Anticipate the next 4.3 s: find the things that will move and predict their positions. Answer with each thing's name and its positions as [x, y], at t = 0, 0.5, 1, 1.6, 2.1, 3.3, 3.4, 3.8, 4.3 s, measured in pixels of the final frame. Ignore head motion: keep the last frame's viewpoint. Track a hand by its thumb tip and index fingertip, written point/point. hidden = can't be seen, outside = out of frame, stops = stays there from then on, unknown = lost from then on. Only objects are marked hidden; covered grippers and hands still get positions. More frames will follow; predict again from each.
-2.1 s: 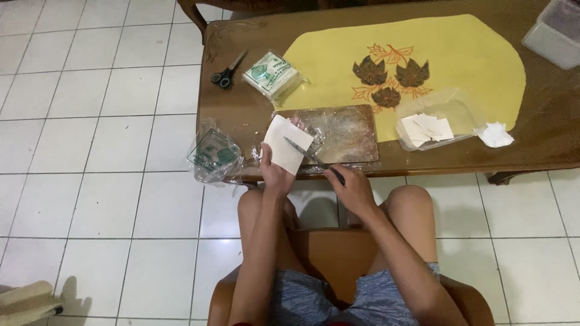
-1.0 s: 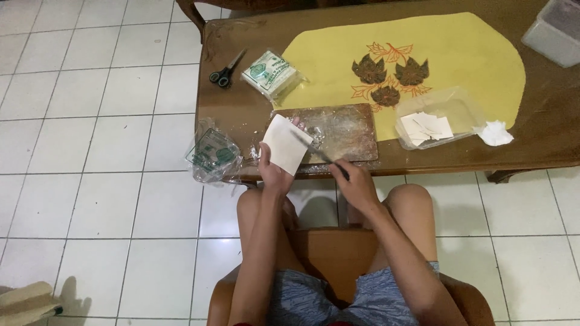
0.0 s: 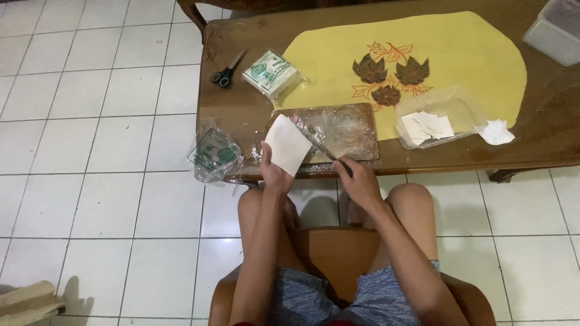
black-handled knife: [325, 150] [317, 158] [318, 156] [320, 156] [313, 163] [322, 152] [321, 153] [327, 149] [315, 163]
right hand: [336, 161]/[334, 166] [329, 165]/[330, 171] [329, 165]/[329, 171] [328, 163]/[330, 174] [322, 169]/[323, 176] [331, 160]/[328, 169] [330, 161]/[325, 169] [335, 161]/[331, 161] [325, 174]/[325, 166]

